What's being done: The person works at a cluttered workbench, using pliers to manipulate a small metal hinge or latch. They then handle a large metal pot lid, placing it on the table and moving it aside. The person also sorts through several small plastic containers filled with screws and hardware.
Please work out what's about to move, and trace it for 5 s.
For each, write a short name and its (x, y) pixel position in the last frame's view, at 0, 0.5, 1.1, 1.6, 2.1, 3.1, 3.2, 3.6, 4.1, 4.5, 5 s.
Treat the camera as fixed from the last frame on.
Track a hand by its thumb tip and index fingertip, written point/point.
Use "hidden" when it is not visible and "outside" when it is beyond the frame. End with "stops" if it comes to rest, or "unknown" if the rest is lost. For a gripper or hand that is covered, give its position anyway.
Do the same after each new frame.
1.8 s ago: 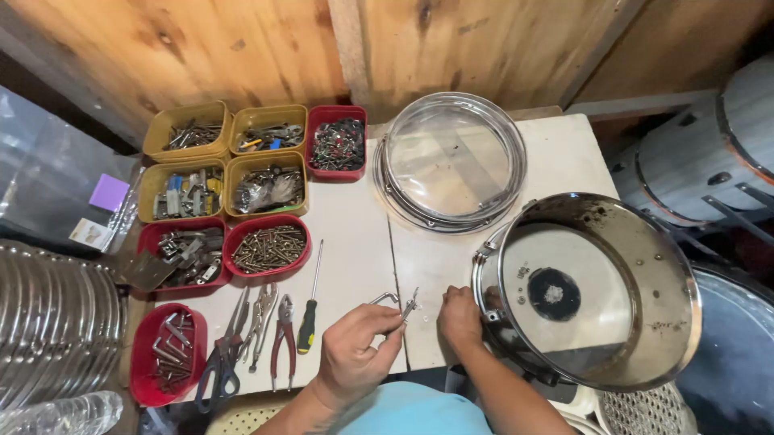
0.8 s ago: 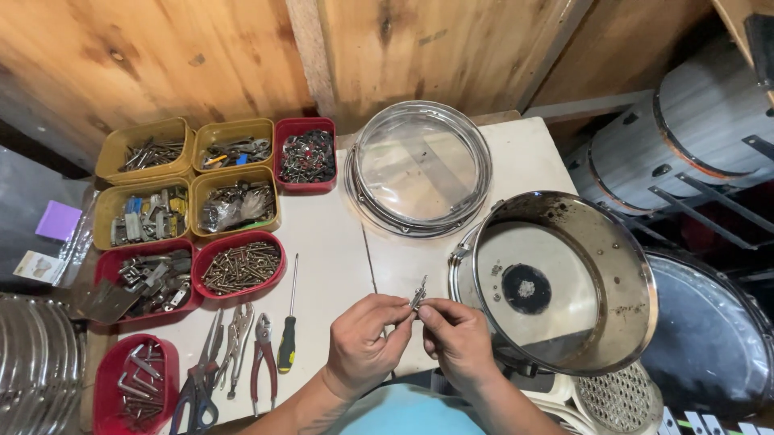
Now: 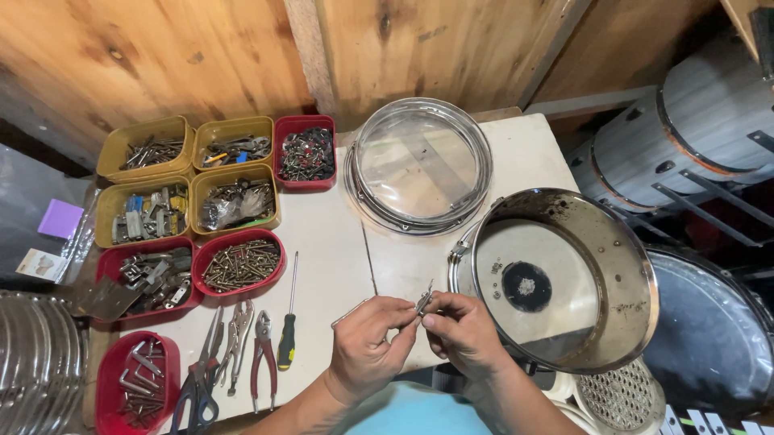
small metal latch: (423, 302) (426, 305) (424, 304) (427, 306) (430, 309) (431, 318) stops
left hand: (412, 318)/(413, 316) (413, 320)/(413, 318) (412, 321)/(412, 319) (418, 326)/(415, 320) (417, 327)/(417, 323) (422, 337)/(418, 342) (421, 336)/(417, 341) (422, 339)/(416, 345) (424, 341)/(418, 347) (426, 340)/(419, 346) (421, 333)/(417, 342)
right hand: (424, 320)/(426, 315) (424, 324)/(427, 320) (425, 319)/(426, 316) (424, 324)/(425, 315) (426, 326)/(428, 319) (431, 331)/(429, 328) (428, 333)/(429, 330) (429, 336)/(432, 334) (433, 332)/(430, 335) (434, 328)/(438, 353) (441, 334)/(434, 325)

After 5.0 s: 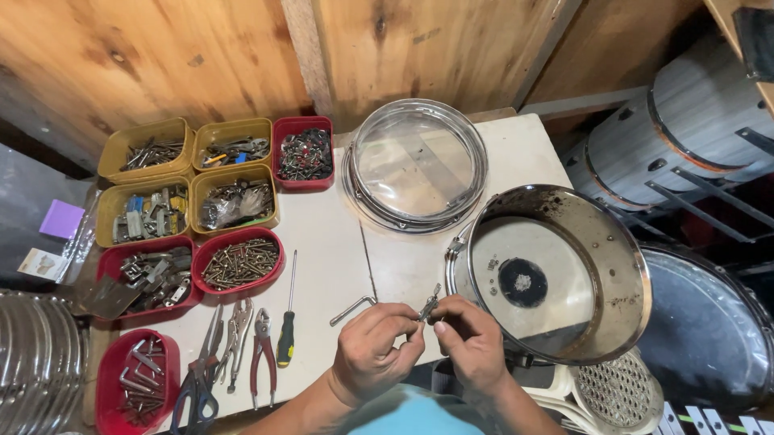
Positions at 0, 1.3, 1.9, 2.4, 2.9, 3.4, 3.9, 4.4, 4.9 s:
small metal latch: (429, 307) (430, 312) (426, 309) (427, 309) (423, 308) (422, 301) (431, 308) (439, 340) (439, 377)
left hand: (418, 321)/(414, 330) (418, 329)/(413, 336) (413, 327)/(410, 335) (416, 325)/(411, 334) (414, 323)/(408, 330) (414, 316)/(407, 320) (416, 324)/(415, 330) (416, 344)/(414, 347) (404, 386)/(412, 383)
right hand: (438, 324)/(431, 316) (430, 323)/(430, 331) (429, 317)/(431, 329) (429, 318)/(431, 328) (446, 315)/(435, 320) (439, 318)/(434, 315) (443, 314)/(440, 295) (459, 337)/(446, 328) (463, 378)/(462, 371)

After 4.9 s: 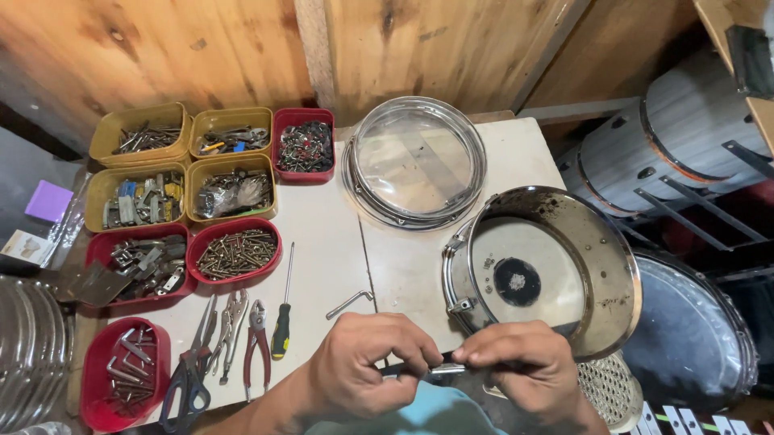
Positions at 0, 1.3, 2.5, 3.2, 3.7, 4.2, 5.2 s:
small metal latch: (447, 367) (453, 402) (458, 401) (454, 404) (457, 401) (460, 395) (464, 393)
left hand: (414, 375)/(423, 372) (431, 403)/(423, 407) (439, 403)/(425, 407) (434, 410)/(422, 412) (446, 421)/(429, 413) (438, 403)/(427, 408) (432, 397)/(438, 404)
right hand: (471, 369)/(469, 362) (481, 405)/(470, 398) (488, 404)/(475, 399) (489, 409)/(472, 401) (494, 407)/(475, 399) (489, 391)/(476, 392) (501, 390)/(483, 385)

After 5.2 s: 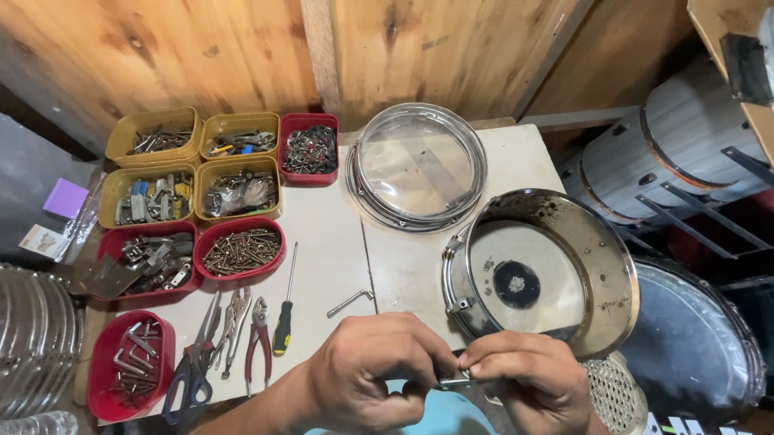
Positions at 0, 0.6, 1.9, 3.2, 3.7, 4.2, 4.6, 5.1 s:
small metal latch: (455, 379) (451, 349) (430, 306) (455, 285) (451, 286) (448, 283) (443, 282) (424, 258)
red-handled pliers: (259, 338) hidden (249, 336) (426, 343) (422, 340) (422, 335) (422, 334) (404, 306)
left hand: (423, 383)/(428, 387) (372, 324)/(378, 299) (252, 343)/(254, 354) (399, 406)/(414, 402) (393, 401)/(406, 396) (411, 384)/(405, 359) (414, 382)/(410, 388) (397, 345)/(406, 334)
right hand: (490, 378)/(474, 374) (486, 357)/(473, 349) (465, 316)/(451, 306) (490, 312)/(471, 294) (487, 311)/(465, 296) (481, 311)/(460, 293) (473, 308)/(458, 296) (469, 289)/(477, 270)

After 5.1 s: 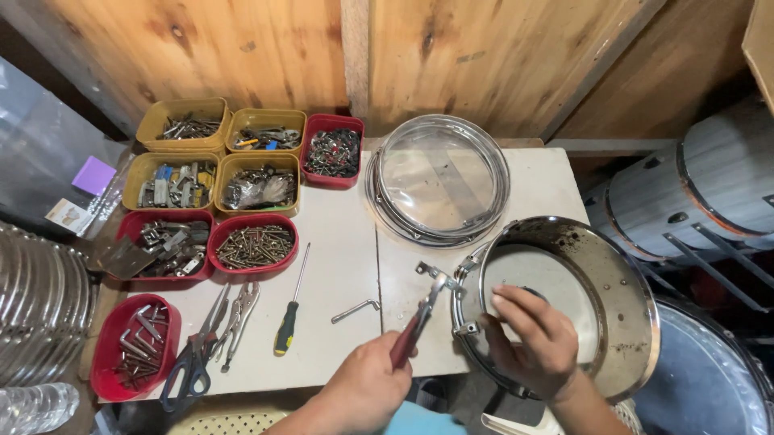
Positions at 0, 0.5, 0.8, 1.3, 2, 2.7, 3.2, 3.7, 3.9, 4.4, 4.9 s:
small metal latch: (440, 278) (443, 247) (439, 248) (393, 241) (419, 259) (415, 251) (412, 257) (405, 248) (398, 256) (399, 256) (430, 288)
red-handled pliers: (415, 326) (430, 289) (426, 294) (406, 290) (422, 303) (419, 299) (415, 305) (413, 298) (405, 303) (401, 304) (403, 342)
left hand: (404, 365)/(414, 354) (427, 334)/(419, 312) (427, 360)/(424, 328) (428, 335)/(416, 308) (436, 334)/(420, 314) (457, 362)/(428, 317) (448, 365)/(424, 325) (447, 339)/(427, 317) (434, 325)/(413, 317) (415, 322)/(410, 329) (401, 347)/(412, 360)
right hand: (485, 319)/(496, 301) (410, 306)/(409, 293) (414, 308)/(407, 299) (408, 342)/(404, 298) (416, 336)/(412, 325) (411, 328)/(418, 336) (410, 341)/(412, 344) (418, 339)/(413, 337) (414, 345)/(407, 342) (396, 348)/(407, 353) (449, 309)/(439, 290)

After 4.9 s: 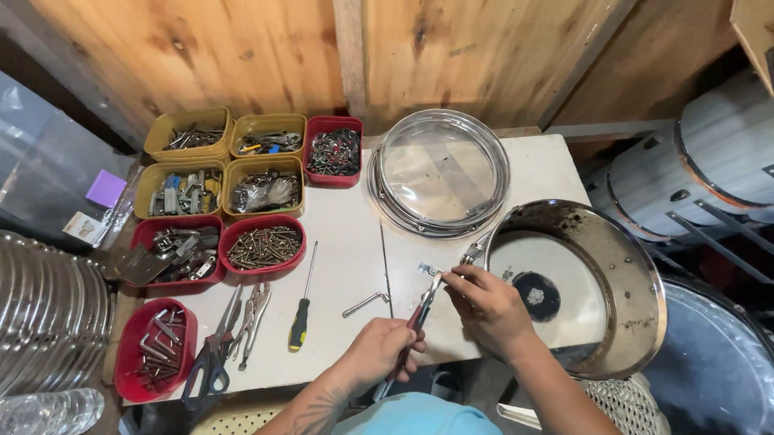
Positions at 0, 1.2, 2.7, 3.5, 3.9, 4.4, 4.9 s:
small metal latch: (437, 274) (456, 292) (449, 322) (450, 342) (455, 356) (458, 369) (449, 363)
red-handled pliers: (414, 326) (271, 318) (274, 331) (277, 328) stops
left hand: (412, 333)/(423, 345) (282, 333)/(277, 340) (286, 356)/(272, 339) (329, 312)/(322, 292) (439, 363)/(446, 338) (437, 366)/(447, 353) (430, 363)/(438, 359)
right hand: (456, 293)/(446, 275) (467, 302)/(464, 288) (468, 334)/(464, 316) (473, 357)/(465, 337) (482, 368)/(467, 351) (482, 374)/(468, 358) (474, 367)/(453, 356)

